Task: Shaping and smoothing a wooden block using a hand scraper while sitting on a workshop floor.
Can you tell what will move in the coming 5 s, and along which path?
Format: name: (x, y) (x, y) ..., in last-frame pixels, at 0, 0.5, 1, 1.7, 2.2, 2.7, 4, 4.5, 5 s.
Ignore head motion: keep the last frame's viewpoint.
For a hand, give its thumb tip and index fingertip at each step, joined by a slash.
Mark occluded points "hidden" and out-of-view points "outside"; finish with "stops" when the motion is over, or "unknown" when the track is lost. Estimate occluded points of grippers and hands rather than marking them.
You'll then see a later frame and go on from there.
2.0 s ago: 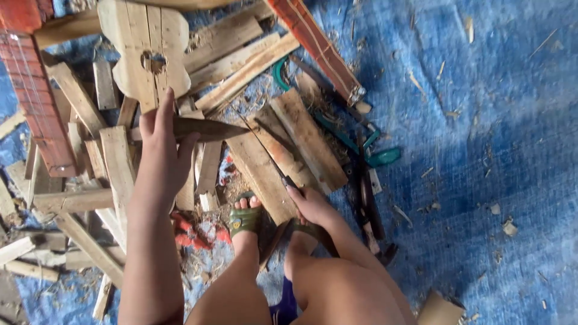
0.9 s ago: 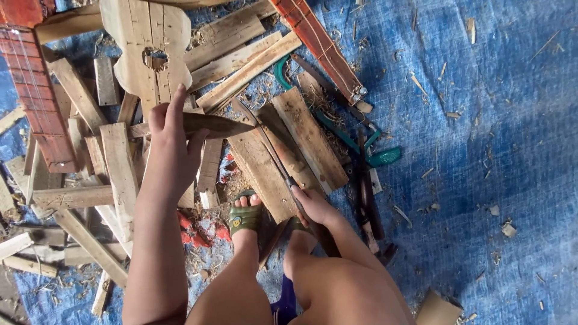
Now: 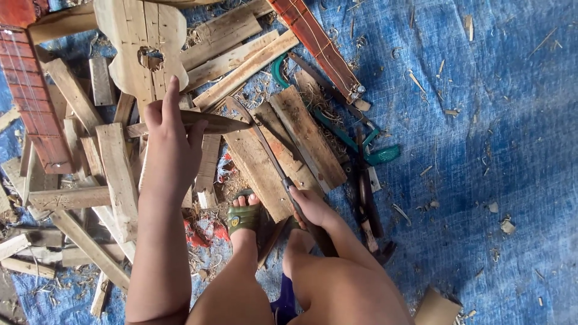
pointed tapered wooden slat: (194, 122) (196, 120) (196, 122) (206, 123) (209, 118) (209, 120) (215, 119) (223, 127) (164, 180)
left hand: (204, 122)/(172, 80) (208, 125)/(183, 81) (211, 121)/(169, 76) (224, 120)/(193, 100) (222, 113)/(187, 97) (224, 114)/(186, 102) (229, 114)/(192, 111) (240, 128)/(203, 114) (136, 198)/(133, 193)

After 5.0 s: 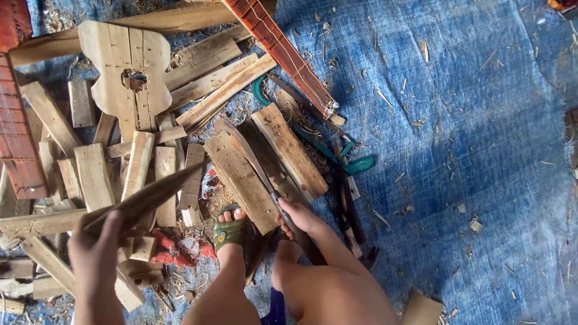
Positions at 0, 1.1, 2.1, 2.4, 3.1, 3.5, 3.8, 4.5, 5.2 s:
pointed tapered wooden slat: (144, 200) (156, 198) stops
curved machete with dark handle: (272, 191) (244, 196) (246, 194) (244, 193) (269, 183) (292, 178) (312, 178) (341, 175) (340, 177)
short flat rectangular wooden block: (166, 185) (166, 185) (166, 185) (166, 185) (220, 176) (251, 170) (253, 173) (257, 173) (278, 165)
left hand: (117, 219)/(113, 214) (164, 234)/(144, 241) (164, 198)/(156, 176) (165, 195)/(152, 179) (216, 197)/(215, 187) (245, 193)/(240, 174) (242, 200)/(228, 177) (251, 204)/(230, 172) (264, 188)/(250, 170)
right hand: (282, 199)/(279, 222) (281, 194)/(277, 214) (285, 198)/(280, 216) (281, 200)/(275, 218) (296, 195)/(285, 212) (310, 199)/(297, 212) (319, 200)/(316, 209) (327, 191)/(331, 198) (326, 204)/(336, 206)

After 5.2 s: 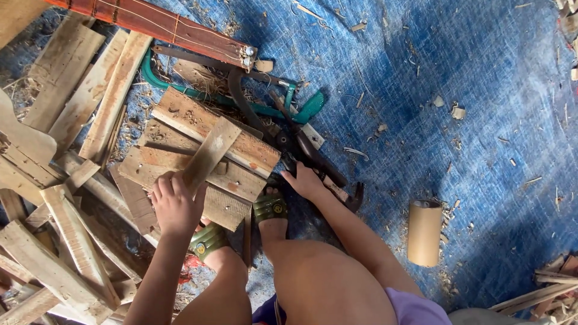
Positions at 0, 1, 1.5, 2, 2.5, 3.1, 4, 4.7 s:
curved machete with dark handle: (275, 144) (240, 183) stops
wooden-handled scraper chisel: (305, 146) (291, 132) (251, 145) (247, 140) (234, 136) (234, 138) (242, 145) (230, 140)
left hand: (207, 184)/(181, 172) (213, 162)/(188, 142) stops
right hand: (283, 169)/(298, 164) (298, 151)/(312, 143) (272, 152)/(261, 134) (253, 143)/(260, 127) (242, 127)/(252, 124) (257, 142)/(240, 125) (243, 155)/(257, 145) (243, 144)/(252, 140)

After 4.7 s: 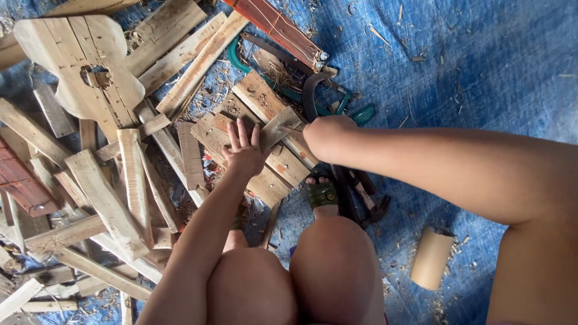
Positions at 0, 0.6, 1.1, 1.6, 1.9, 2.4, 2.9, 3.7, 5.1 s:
wooden-handled scraper chisel: (302, 134) (306, 140) (298, 142) (313, 135) (309, 142) (305, 143) (305, 136) (321, 142) (308, 127)
right hand: (312, 140)/(318, 138) (303, 150)/(322, 154) (299, 143)/(314, 156) (321, 149)/(323, 140) (295, 153)/(313, 156) (308, 153)/(319, 157) (313, 140)/(316, 133) (329, 152)/(334, 139) (315, 134)/(336, 141)

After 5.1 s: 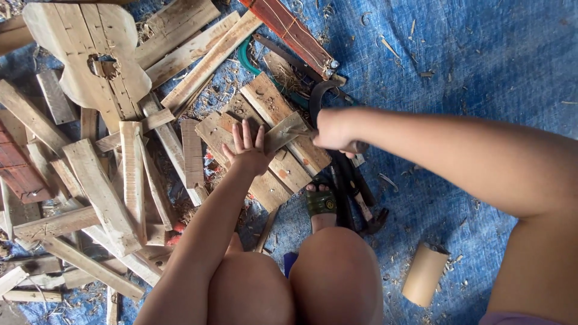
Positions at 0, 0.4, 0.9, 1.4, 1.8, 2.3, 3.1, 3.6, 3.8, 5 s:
wooden-handled scraper chisel: (312, 135) (315, 136) (315, 136) (311, 149) (311, 138) (313, 145) (318, 138) (323, 146) (330, 148) (314, 136)
right hand: (319, 142)/(339, 150) (322, 144)/(337, 148) (334, 137)/(323, 126) (309, 146)/(323, 156) (318, 141)/(315, 125) (312, 161)/(328, 161) (330, 145)/(327, 136) (320, 151)/(329, 155) (338, 159)/(338, 146) (326, 141)/(322, 127)

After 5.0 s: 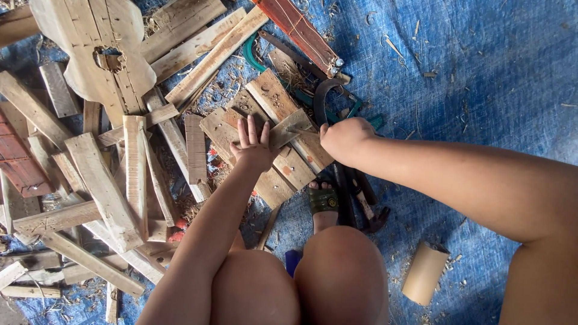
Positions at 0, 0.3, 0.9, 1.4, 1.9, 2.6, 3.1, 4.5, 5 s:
short flat rectangular wooden block: (283, 132) (284, 131) (285, 131) (284, 131) (281, 116) (267, 126) (269, 133) (264, 142) (265, 142)
wooden-handled scraper chisel: (319, 133) (318, 144) (318, 142) (322, 133) (315, 164) (310, 164) (297, 155) (281, 147) (281, 146)
left hand: (279, 148)/(265, 123) (280, 147)/(266, 122) (281, 147)/(267, 122) (281, 147)/(267, 121) (282, 144)/(264, 118) (272, 165)/(252, 158) (276, 156)/(267, 160) (277, 161)/(278, 167) (277, 160)/(275, 166)
right hand: (331, 138)/(327, 124) (314, 154)/(330, 157) (318, 147)/(336, 154) (332, 142)/(335, 133) (311, 162)/(310, 165) (311, 175)/(319, 166) (299, 169)/(294, 146) (285, 157)/(293, 156) (289, 162)/(286, 144)

